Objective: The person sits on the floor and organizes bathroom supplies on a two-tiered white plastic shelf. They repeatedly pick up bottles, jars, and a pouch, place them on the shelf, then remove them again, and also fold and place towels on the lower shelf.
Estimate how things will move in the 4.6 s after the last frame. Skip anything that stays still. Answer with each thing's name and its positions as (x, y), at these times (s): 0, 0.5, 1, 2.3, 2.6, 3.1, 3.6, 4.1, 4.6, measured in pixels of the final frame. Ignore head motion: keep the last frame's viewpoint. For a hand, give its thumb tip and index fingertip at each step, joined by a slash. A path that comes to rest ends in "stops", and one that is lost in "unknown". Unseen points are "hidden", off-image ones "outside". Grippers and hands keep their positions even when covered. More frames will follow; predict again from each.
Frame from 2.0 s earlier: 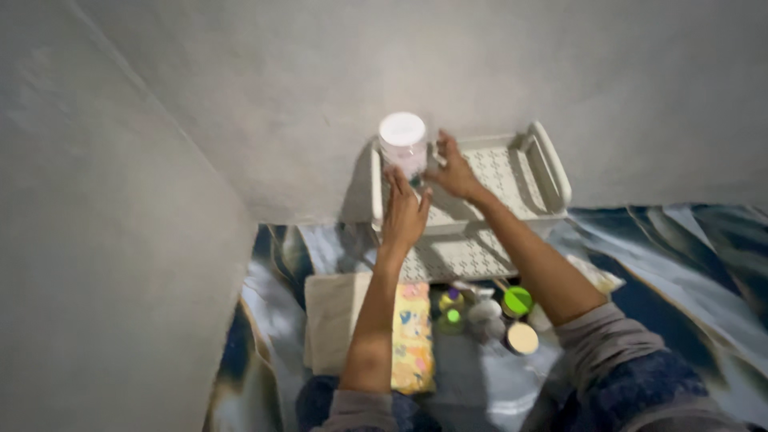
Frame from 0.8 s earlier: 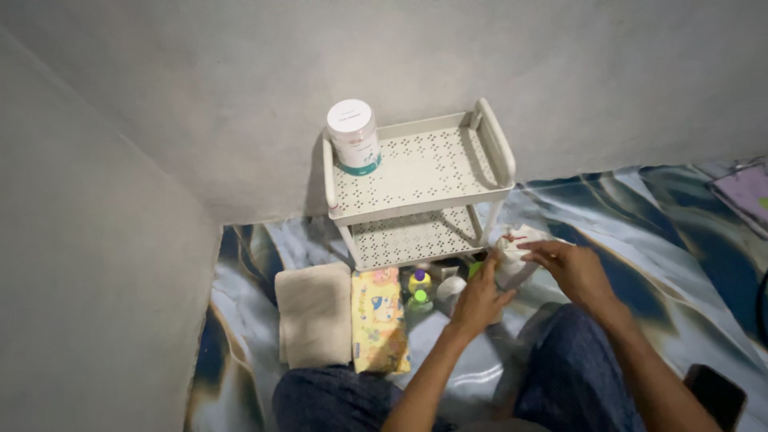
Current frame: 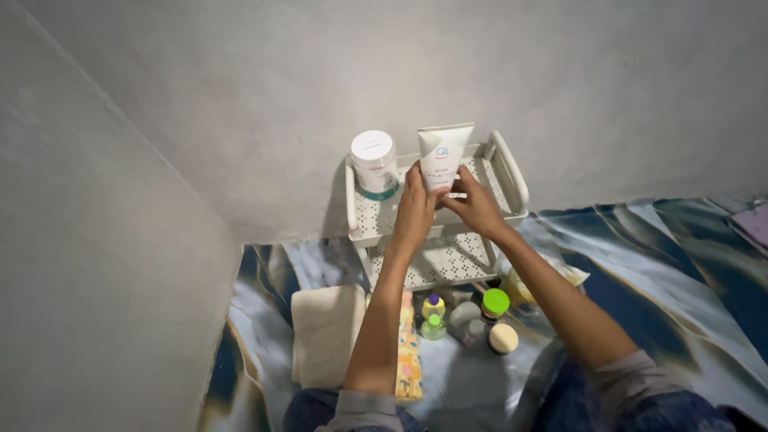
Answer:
large white QL tube: (442, 158) (419, 146) (411, 144) (412, 151) stops
yellow and white refill pouch: (546, 281) (546, 281) (546, 281) (554, 282) (554, 282) (577, 276) (559, 154) (464, 132) (467, 127)
left hand: (445, 186)/(420, 160) (426, 185)/(400, 164) (421, 190)/(398, 170) (534, 300)/(518, 268) (541, 304)/(519, 269) (555, 298)/(541, 259) (534, 221)/(503, 170) (457, 194)/(434, 159) (469, 188)/(442, 150)
right hand: (439, 198)/(446, 168) (422, 178)/(428, 155) (415, 175)/(420, 150) (553, 290)/(571, 273) (555, 287)/(552, 285) (588, 280)/(582, 279) (587, 145)/(575, 149) (482, 114)/(477, 116) (484, 113)/(479, 114)

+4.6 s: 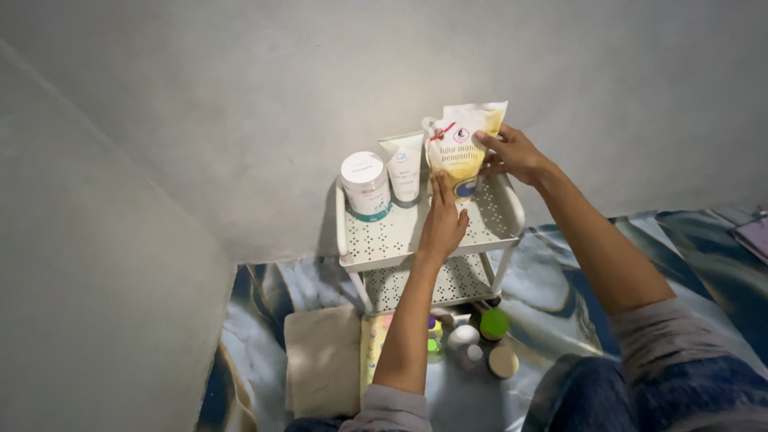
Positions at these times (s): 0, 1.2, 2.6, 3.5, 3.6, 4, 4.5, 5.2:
yellow bottle with purple cap: (433, 328) hidden (433, 341) (376, 236) (368, 230) (357, 223) (354, 232) (354, 232)
left hand: (466, 210)/(438, 172) (456, 349)/(466, 332) (424, 338)/(425, 325) (378, 234)/(367, 217) (372, 230)/(357, 209) (387, 235)/(355, 214) (395, 306)/(389, 282) (413, 357)/(407, 338)
right hand: (480, 134)/(475, 134) (495, 340)/(486, 319) (440, 340)/(440, 327) (395, 235)/(394, 215) (388, 229)/(388, 212) (385, 224)/(384, 210) (419, 280)/(416, 268) (434, 359)/(428, 330)

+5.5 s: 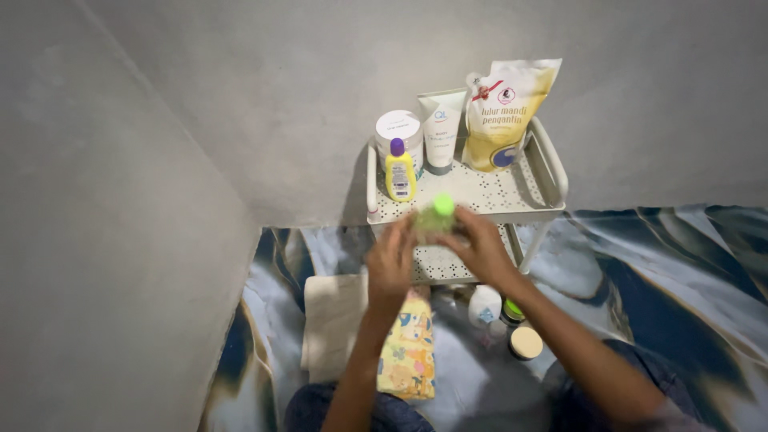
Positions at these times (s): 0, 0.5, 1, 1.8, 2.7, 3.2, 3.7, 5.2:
green bottle with green cap: (436, 220) (404, 184) stops
white baby lotion bottle: (485, 306) (485, 306) (485, 306) (478, 297) (455, 157) (444, 157) stops
small pink spray bottle: (493, 334) (493, 334) (493, 334) (493, 334) (493, 334) (493, 334) (493, 334) (480, 153)
left hand: (411, 239)/(406, 216) (416, 216)/(386, 189) (426, 230)/(416, 205) (472, 303)/(468, 295) (459, 192)/(433, 160) (456, 194)/(438, 169) (478, 278)/(473, 262) (489, 171)/(462, 147)
right hand: (436, 239)/(437, 218) (409, 200)/(418, 178) (418, 198)/(426, 177) (486, 297)/(491, 280) (457, 178)/(463, 155) (456, 175)/(455, 158) (498, 261)/(494, 243) (477, 174)/(485, 147)

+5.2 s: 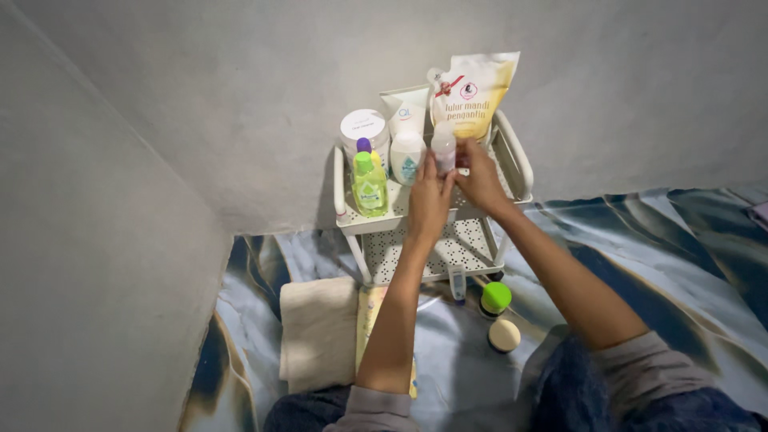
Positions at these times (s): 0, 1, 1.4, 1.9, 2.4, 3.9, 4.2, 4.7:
small white tube with blue cap: (457, 284) (457, 284) (458, 288) (451, 262) (416, 167) (401, 174) stops
yellow jar with green lid: (496, 298) (496, 298) (496, 298) (496, 298) (496, 298) (496, 296) (495, 300) (484, 163)
left hand: (455, 169)/(428, 146) (442, 253)/(440, 247) (453, 306)/(443, 282) (458, 284)/(446, 275) (432, 202)/(405, 176) (485, 305)/(477, 277) (489, 317)/(482, 290) (485, 196)/(459, 150)
right hand: (446, 172)/(451, 145) (461, 258)/(461, 251) (458, 275)/(460, 267) (465, 265)/(460, 244) (422, 180)/(425, 174) (495, 308)/(495, 276) (489, 312)/(493, 283) (479, 185)/(489, 146)

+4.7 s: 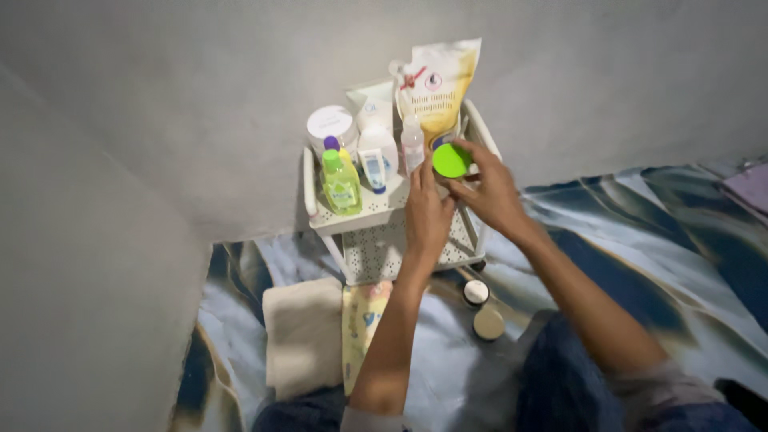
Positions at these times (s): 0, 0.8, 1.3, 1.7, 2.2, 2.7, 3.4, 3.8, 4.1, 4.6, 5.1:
black jar with white label: (475, 293) (475, 293) (472, 295) (474, 294) (454, 156) (441, 146) stops
dark jar with cream lid: (488, 324) (488, 324) (488, 324) (488, 324) (488, 324) (488, 324) (484, 331) (481, 325) (449, 218) (412, 180) (409, 185)
left hand: (456, 194)/(426, 149) (435, 194)/(429, 164) (460, 306)/(450, 280) (469, 309)/(461, 282) (451, 194)/(429, 156) (444, 179)/(423, 149) (470, 339)/(452, 302) (482, 347)/(462, 303) (456, 244)/(420, 204) (417, 204)/(393, 175) (412, 208)/(390, 182)
right hand: (449, 183)/(456, 143) (434, 175)/(451, 142) (469, 310)/(467, 276) (472, 309)/(466, 276) (450, 179)/(447, 138) (436, 160)/(440, 131) (486, 344)/(474, 309) (483, 344)/(476, 301) (451, 244)/(463, 192) (403, 193)/(424, 162) (397, 197)/(415, 177)

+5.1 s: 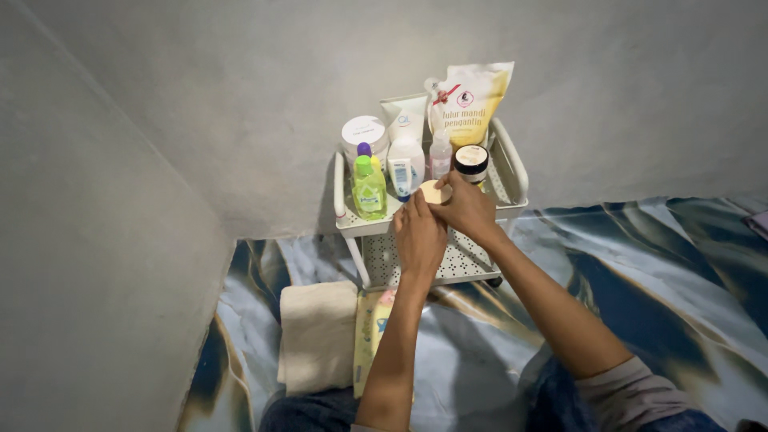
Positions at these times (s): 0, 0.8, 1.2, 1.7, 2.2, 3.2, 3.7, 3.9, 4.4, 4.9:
yellow patterned folded cloth: (372, 341) (389, 346) (390, 350) (419, 268) (390, 265) (390, 258) stops
beige folded towel: (317, 338) (317, 338) (317, 338) (317, 338) (317, 338) (317, 336) (418, 319) (470, 300) (457, 258) (459, 241)
left hand: (438, 216)/(418, 190) (390, 340)/(364, 326) (393, 343)/(371, 335) (436, 293)/(409, 270) (416, 276)/(397, 259) (332, 345)/(320, 330) (396, 332)/(382, 303) (467, 318)/(455, 283) (465, 278)/(467, 253) (463, 269)/(454, 235)
right hand: (424, 204)/(442, 186) (407, 359)/(417, 342) (402, 351)/(399, 350) (437, 263)/(426, 264) (405, 250)/(396, 253) (333, 347)/(339, 336) (451, 302)/(426, 301) (484, 298)/(462, 291) (470, 255)/(456, 248) (466, 225)/(460, 220)

